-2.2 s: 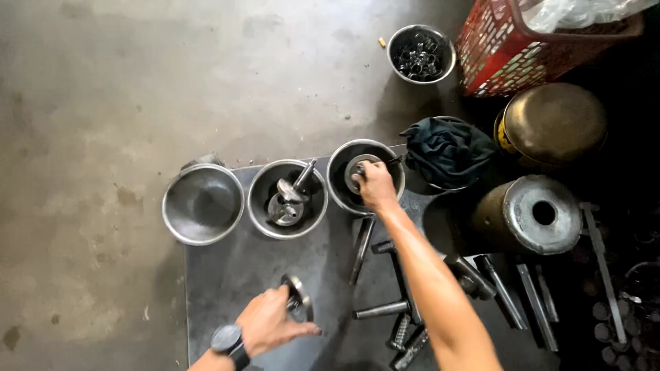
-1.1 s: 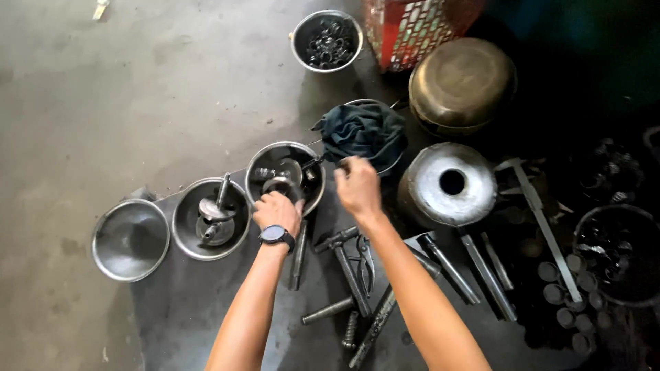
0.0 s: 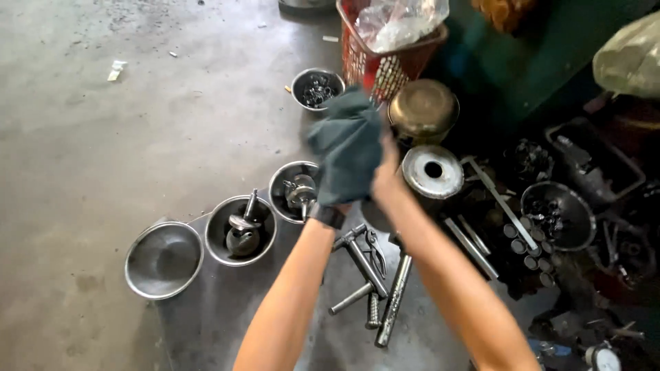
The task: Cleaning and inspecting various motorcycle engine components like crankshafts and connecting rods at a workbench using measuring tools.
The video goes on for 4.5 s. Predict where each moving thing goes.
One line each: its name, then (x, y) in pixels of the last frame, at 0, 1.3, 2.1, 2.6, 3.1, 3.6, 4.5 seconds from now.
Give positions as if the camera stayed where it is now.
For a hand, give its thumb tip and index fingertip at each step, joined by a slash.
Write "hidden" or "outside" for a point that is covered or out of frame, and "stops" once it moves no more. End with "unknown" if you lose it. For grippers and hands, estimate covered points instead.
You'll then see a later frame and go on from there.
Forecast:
dark teal rag: (346, 144) (429, 144) (414, 163) (443, 205) (306, 270) (347, 271) (361, 268)
left hand: (317, 132)/(329, 119) (387, 194)/(381, 175) (346, 245)/(344, 230) (304, 280)/(304, 266) (300, 254)/(300, 251) (323, 279)/(324, 277) (251, 243)/(251, 232)
right hand: (385, 114)/(361, 112) (445, 123)/(456, 124) (403, 154)/(410, 144) (436, 179)/(456, 181) (315, 274)/(315, 252) (355, 277)/(354, 248) (251, 206)/(254, 209)

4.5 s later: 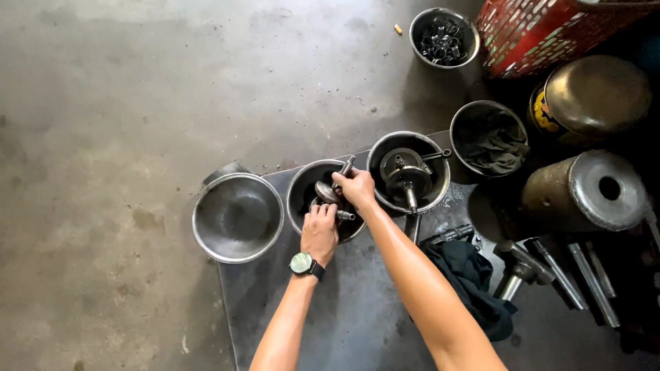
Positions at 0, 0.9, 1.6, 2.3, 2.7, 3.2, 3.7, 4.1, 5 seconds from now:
dark teal rag: (469, 283) (469, 283) (469, 283) (469, 283) (489, 316) (503, 362) (482, 344) (477, 339) outside
steel crankshaft half with long shaft: (331, 190) (379, 256) (387, 257) stops
steel crankshaft half: (325, 210) (336, 279) stops
short steel crank pin: hidden (335, 210) (379, 242) (460, 302) (450, 312) (451, 321) (469, 341) (475, 339) (512, 350)
left hand: (333, 220)/(334, 207) (324, 291)/(329, 275) (335, 206)/(327, 202) (450, 306)/(459, 292) (453, 322)/(445, 293) (448, 325)/(451, 300) (467, 349)/(464, 320) (458, 339)/(464, 326) (468, 345)/(486, 322)
right hand: (335, 174)/(336, 178) (382, 261)/(380, 245) (449, 329)/(440, 322) (494, 303)/(496, 300) (496, 322)/(491, 301) (476, 309)/(468, 299) (485, 268)/(484, 267) (456, 326)/(446, 317) (465, 330)/(463, 311)

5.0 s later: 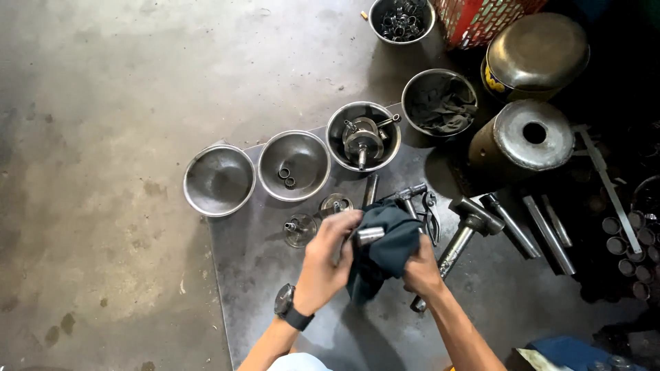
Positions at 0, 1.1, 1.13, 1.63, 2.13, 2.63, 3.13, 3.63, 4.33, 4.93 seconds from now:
short steel crank pin: (370, 235) (367, 240) (367, 240) (365, 239) (360, 231) (525, 237) hidden hidden (407, 184) (418, 209)
micrometer: hidden hidden hidden hidden hidden hidden hidden outside (542, 189) (455, 177)
left hand: (349, 240)/(357, 218) (362, 253)/(361, 233) (363, 253)/(361, 231) (362, 252)/(360, 231) (346, 242)/(355, 223) (507, 242)/(526, 223) unknown
right hand: (382, 252)/(382, 238) (382, 261)/(389, 249) (382, 260)/(389, 249) (384, 261)/(391, 249) (398, 250)/(406, 247) outside outside outside (610, 175)/(579, 126) (490, 161)/(447, 138)

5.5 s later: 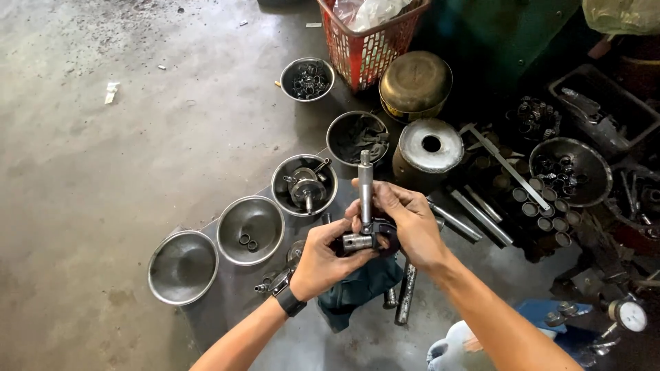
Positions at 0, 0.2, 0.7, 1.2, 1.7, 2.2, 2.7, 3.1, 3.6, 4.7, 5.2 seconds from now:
dark teal rag: (356, 289) (356, 289) (356, 289) (356, 289) (356, 289) (356, 289) (356, 289) (356, 289) (356, 289) (356, 289) (365, 277)
short steel crank pin: (358, 242) (359, 243) (358, 244) (305, 215) (273, 236) (248, 252) stops
micrometer: (367, 212) (368, 213) (368, 211) (351, 219) (353, 219) (352, 198) (371, 197) (595, 272) outside hidden hidden
left hand: (373, 253)/(364, 239) (372, 255)/(360, 240) (374, 256)/(363, 238) (308, 225)/(307, 216) (272, 240)/(274, 235) (317, 210)/(326, 199) (364, 217)/(358, 227) (531, 276)/(539, 250) (463, 266)/(470, 241) (337, 265)/(335, 254) (320, 301)/(320, 294)
right hand: (382, 187)/(354, 186) (371, 195)/(368, 185) (397, 180)/(364, 178) (356, 199)/(339, 199) (354, 204)/(343, 201) (356, 193)/(350, 189) (411, 210)/(408, 200) (614, 285)/(630, 265) outside (423, 286)/(423, 274) (401, 247)/(390, 239)

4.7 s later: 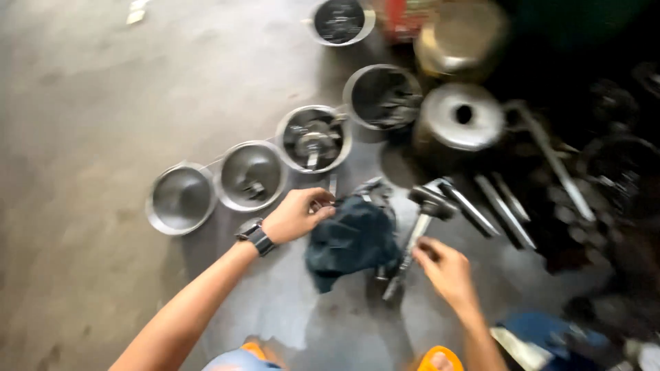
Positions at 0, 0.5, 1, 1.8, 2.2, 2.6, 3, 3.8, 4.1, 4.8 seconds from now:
dark teal rag: (351, 239) (362, 234) (368, 257) (327, 232) (311, 228) (339, 214) (339, 227) (333, 239) (343, 255) (376, 253)
left hand: (333, 213)/(334, 203) (312, 247)/(314, 240) (321, 240)/(340, 194) (305, 221)/(301, 201) (273, 210)/(292, 201) (258, 196)/(260, 183) (266, 208)/(282, 204) (326, 304)/(328, 268) (360, 262)/(358, 278) (317, 267)/(334, 263)
right hand: (420, 255)/(424, 244) (405, 209)/(396, 199) (406, 229)/(389, 213) (343, 201)/(336, 188) (352, 219)/(346, 189) (421, 197)/(419, 195) (406, 269)/(408, 271) (360, 283)/(354, 266) (344, 214)/(345, 197) (259, 199)/(254, 196)

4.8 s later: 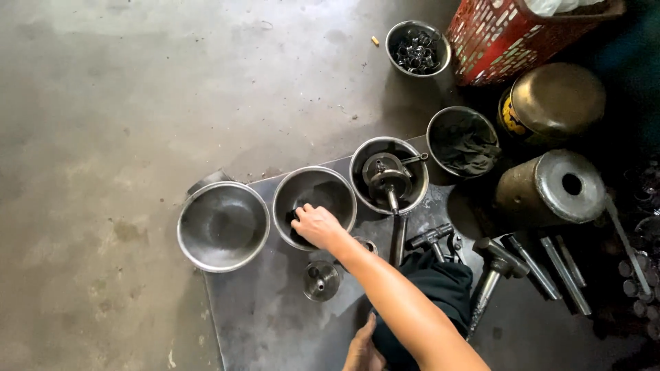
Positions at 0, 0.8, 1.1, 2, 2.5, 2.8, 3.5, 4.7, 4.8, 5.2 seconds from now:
dark teal rag: (428, 301) (427, 303) (426, 298) (418, 326) (414, 328) (415, 328) (411, 315) (418, 356) stops
short steel crank pin: (310, 217) (310, 217) (310, 217) (310, 217) (310, 217) (310, 217) (310, 217) (410, 312) (413, 324) (429, 339)
small needle roller bearing: hidden hidden hidden (397, 258) (388, 272) (390, 270) (338, 215) (320, 226) stops
left hand: (371, 317)/(381, 309) (372, 318)/(386, 319) (375, 325)/(386, 320) (359, 313)/(380, 306) (361, 314)/(381, 307) (360, 314)/(379, 305) (361, 312)/(380, 305) (419, 331)/(408, 302) (423, 349)/(414, 320) outside/(433, 343)
right hand: (306, 230)/(299, 225) (310, 215)/(308, 210) (305, 214)/(304, 208) (396, 252)/(415, 256) (375, 270)/(402, 267) (375, 271)/(404, 267) (348, 226)/(341, 209) (418, 340)/(439, 301) (442, 352)/(442, 300) (441, 350)/(429, 318)

